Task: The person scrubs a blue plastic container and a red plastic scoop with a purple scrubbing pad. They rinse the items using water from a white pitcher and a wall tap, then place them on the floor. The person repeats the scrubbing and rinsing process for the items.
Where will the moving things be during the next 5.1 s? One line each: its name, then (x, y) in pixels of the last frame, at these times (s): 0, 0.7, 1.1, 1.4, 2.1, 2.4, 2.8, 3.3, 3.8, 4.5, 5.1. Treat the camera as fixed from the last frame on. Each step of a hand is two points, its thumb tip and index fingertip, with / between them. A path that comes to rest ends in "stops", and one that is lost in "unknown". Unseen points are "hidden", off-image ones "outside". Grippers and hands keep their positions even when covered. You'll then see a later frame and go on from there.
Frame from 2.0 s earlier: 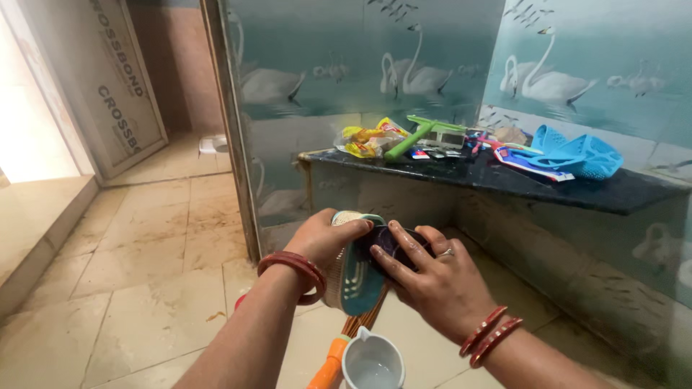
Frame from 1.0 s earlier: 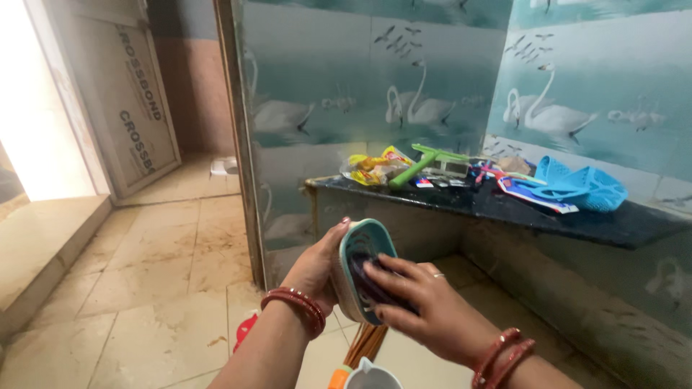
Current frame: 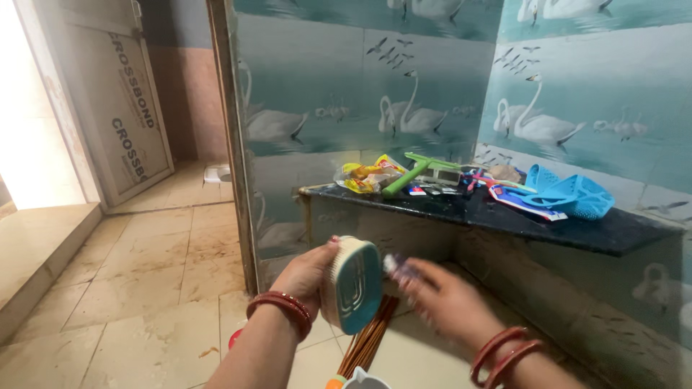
blue and cream plastic soap container: (355, 284) (397, 241) (359, 271) (368, 280) (363, 279) (365, 303) (368, 285) (376, 268) (357, 301) (372, 288) (370, 303)
purple scrub brush with red and white bristles: (402, 272) (438, 265) (382, 305) (383, 279) (369, 314) (386, 293) (390, 298) (386, 258) (380, 320) (411, 320) (385, 333)
left hand: (335, 237)/(351, 246) (391, 214)/(368, 190) (351, 246)/(352, 239) (370, 260)/(372, 253) (355, 248)/(363, 253) (369, 259)/(380, 271) (362, 264)/(358, 265) (351, 232)/(368, 245) (343, 251)/(362, 270) (343, 254)/(360, 262) (349, 257)/(367, 268)
right hand: (404, 280)/(402, 263) (424, 264)/(429, 241) (384, 333)/(378, 290) (382, 285)/(387, 268) (369, 350)/(359, 300) (389, 323)/(370, 289) (383, 303)/(390, 290) (380, 270)/(390, 241) (394, 350)/(366, 316) (396, 296)/(388, 302) (395, 368)/(377, 326)

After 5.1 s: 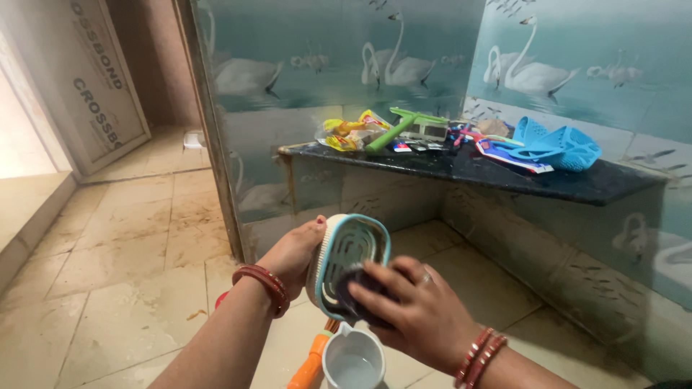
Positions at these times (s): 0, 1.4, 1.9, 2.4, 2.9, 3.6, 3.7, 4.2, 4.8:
blue and cream plastic soap container: (348, 265) (350, 284) (346, 233) (362, 246) (354, 244) (444, 317) (425, 332) (385, 362) (376, 360)
purple scrub brush with red and white bristles: (362, 294) (386, 278) (377, 272) (374, 237) (404, 275) (480, 285) (485, 295) (445, 315) (312, 292)
left hand: (326, 219)/(344, 230) (368, 256)/(348, 252) (356, 213)/(335, 211) (341, 201)/(362, 223) (334, 203)/(340, 219) (447, 334)/(438, 312) (442, 353)/(441, 340) outside/(398, 378) (258, 321)/(246, 313)
right hand: (373, 328)/(353, 288) (397, 305)/(377, 270) (372, 274)/(376, 272) (367, 250)/(373, 221) (412, 305)/(394, 264) (467, 289)/(476, 275) (471, 299)/(478, 288) (432, 320)/(439, 304) (320, 308)/(323, 285)

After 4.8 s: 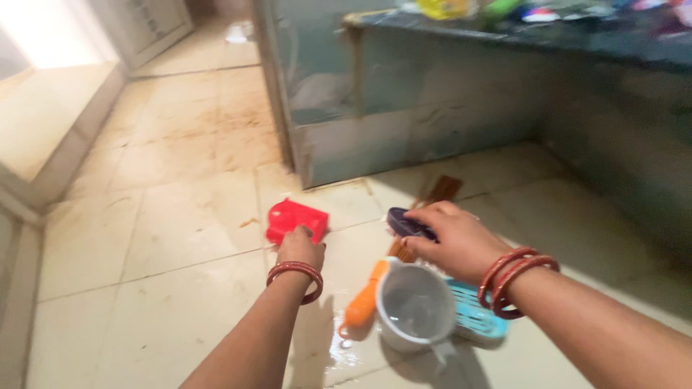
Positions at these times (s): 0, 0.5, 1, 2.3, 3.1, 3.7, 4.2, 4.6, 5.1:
purple scrub brush with red and white bristles: (412, 225) (354, 228) (417, 231) (502, 327) (502, 327) (492, 319) (486, 314) (482, 311) (522, 252)
red plastic scoop-like holder: (297, 221) (308, 232) (330, 203) (358, 242) (448, 281) (379, 243) (408, 221) (416, 238) (443, 238)
white plastic pitcher: (415, 307) (415, 307) (415, 307) (421, 304) (605, 264) (440, 301) (447, 331) stops
left hand: (322, 246)/(308, 235) (297, 240)/(270, 240) (317, 203)/(308, 196) (342, 212)/(331, 211) (450, 231)/(449, 230) (368, 213)/(368, 214) (382, 199)/(377, 184) (399, 215)/(404, 215) (413, 200)/(422, 211)
right hand: (408, 244)/(410, 215) (363, 241)/(366, 215) (419, 246)/(426, 220) (423, 335)/(421, 333) (520, 261)/(529, 224) (445, 315)/(449, 314) (454, 323)/(453, 307) (499, 328)/(491, 312) (553, 249)/(544, 255)

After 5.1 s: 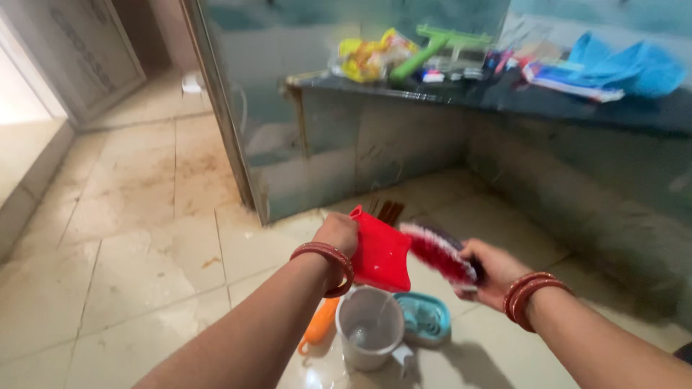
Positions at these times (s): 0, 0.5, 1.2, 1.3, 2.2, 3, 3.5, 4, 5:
purple scrub brush with red and white bristles: (441, 256) (394, 154) (446, 173) (441, 172) (445, 222) (430, 212) (424, 183) (422, 228) (354, 155)
red plastic scoop-like holder: (379, 252) (374, 196) (410, 185) (404, 180) (393, 183) (372, 180) (385, 200) (357, 154) (302, 147)
left hand: (352, 222)/(361, 231) (364, 143)/(389, 146) (382, 140)/(391, 156) (382, 135)/(385, 151) (377, 177)/(393, 162) (333, 96)/(320, 96) (397, 144)/(335, 142) (320, 105)/(332, 104) (257, 120)/(275, 169)
right hand: (460, 251)/(456, 257) (385, 168)/(402, 124) (447, 161)/(459, 140) (442, 161)/(456, 139) (434, 171)/(419, 185) (412, 183)/(404, 167) (406, 151)/(404, 137) (410, 162)/(389, 161) (359, 196)/(359, 144)

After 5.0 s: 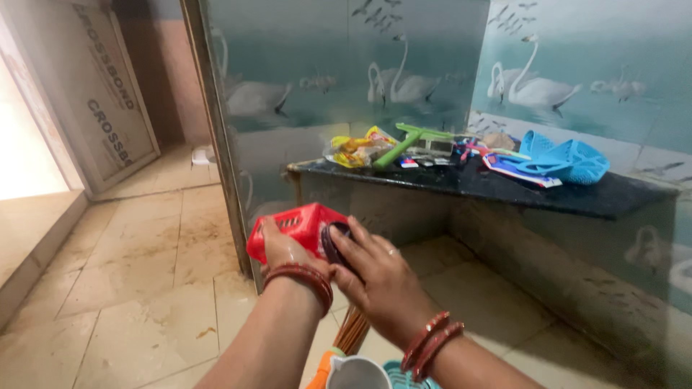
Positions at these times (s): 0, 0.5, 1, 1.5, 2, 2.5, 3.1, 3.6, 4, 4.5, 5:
purple scrub brush with red and white bristles: (337, 245) (359, 232) (399, 265) (362, 233) (380, 233) (424, 260) (392, 256) (379, 256) (373, 251) (360, 283) (379, 260)
red plastic scoop-like holder: (297, 232) (309, 235) (349, 243) (338, 251) (353, 260) (385, 250) (359, 250) (378, 239) (333, 239) (361, 248) (342, 242)
left hand: (262, 215)/(275, 249) (277, 216)/(277, 254) (343, 213)/(335, 201) (343, 213)/(301, 202) (356, 231)/(314, 211) (394, 231)/(366, 185) (349, 230)/(366, 212) (370, 230)/(384, 218) (324, 205)/(293, 208) (366, 228)/(316, 237) (334, 214)/(314, 232)
right hand: (341, 278)/(341, 236) (352, 242)/(361, 212) (389, 224)/(388, 234) (352, 252)/(366, 215) (372, 252)/(383, 216) (426, 213)/(412, 225) (379, 252)/(385, 229) (366, 264)/(363, 248) (380, 227)/(363, 230) (368, 302)/(357, 281) (365, 233)/(370, 231)

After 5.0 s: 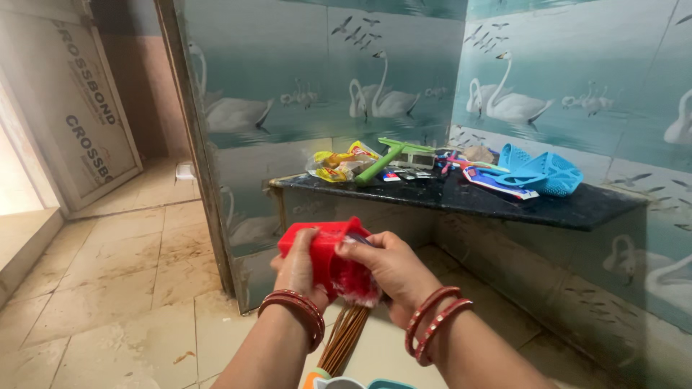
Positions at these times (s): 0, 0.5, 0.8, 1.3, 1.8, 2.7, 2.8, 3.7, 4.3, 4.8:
purple scrub brush with red and white bristles: (357, 272) (331, 280) (318, 297) (328, 275) (331, 278) (365, 273) (374, 262) (350, 271) (355, 273) (358, 279)
red plastic scoop-like holder: (322, 255) (316, 250) (312, 250) (321, 242) (321, 250) (297, 261) (301, 255) (304, 260) (299, 258) (315, 264)
left hand: (313, 227)/(294, 245) (295, 220)/(309, 231) (296, 223)/(276, 236) (292, 218)/(289, 230) (293, 228)/(287, 238) (287, 236)/(254, 244) (288, 243)/(257, 247) (307, 221)/(291, 209) (314, 240)/(294, 215) (332, 237)/(305, 215)
right hand: (342, 246)/(349, 243) (341, 303)/(322, 266) (331, 307)/(317, 284) (329, 292)/(324, 257) (329, 297)/(320, 260) (377, 288)/(359, 261) (388, 276)/(377, 250) (343, 252)/(348, 257) (357, 245)/(348, 264) (352, 256)/(350, 271)

